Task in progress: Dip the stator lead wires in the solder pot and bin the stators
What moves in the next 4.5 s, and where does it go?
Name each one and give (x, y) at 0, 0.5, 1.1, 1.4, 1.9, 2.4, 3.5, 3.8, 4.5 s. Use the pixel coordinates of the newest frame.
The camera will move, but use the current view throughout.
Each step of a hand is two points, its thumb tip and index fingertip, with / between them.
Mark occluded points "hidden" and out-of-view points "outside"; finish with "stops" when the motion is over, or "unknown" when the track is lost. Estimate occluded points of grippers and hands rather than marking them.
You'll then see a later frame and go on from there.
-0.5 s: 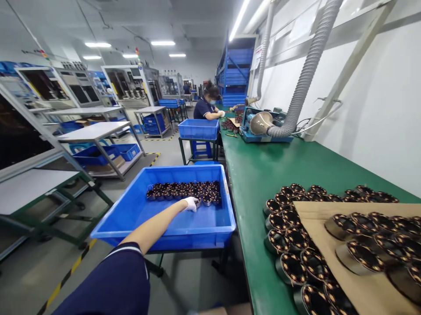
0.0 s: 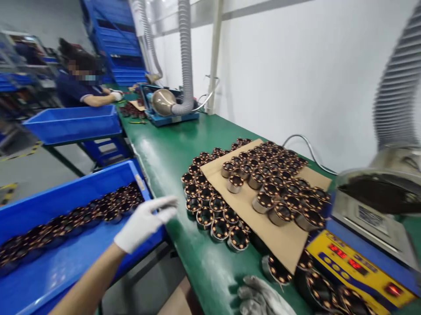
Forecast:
copper-wound steel stator: hidden (263, 313) outside outside outside outside outside outside outside
left hand: (173, 207)/(174, 198) outside outside outside/(292, 302) outside/(277, 283) (280, 283)/(277, 270) (274, 298)/(271, 290) (278, 303)/(272, 299) (268, 266)/(260, 253)

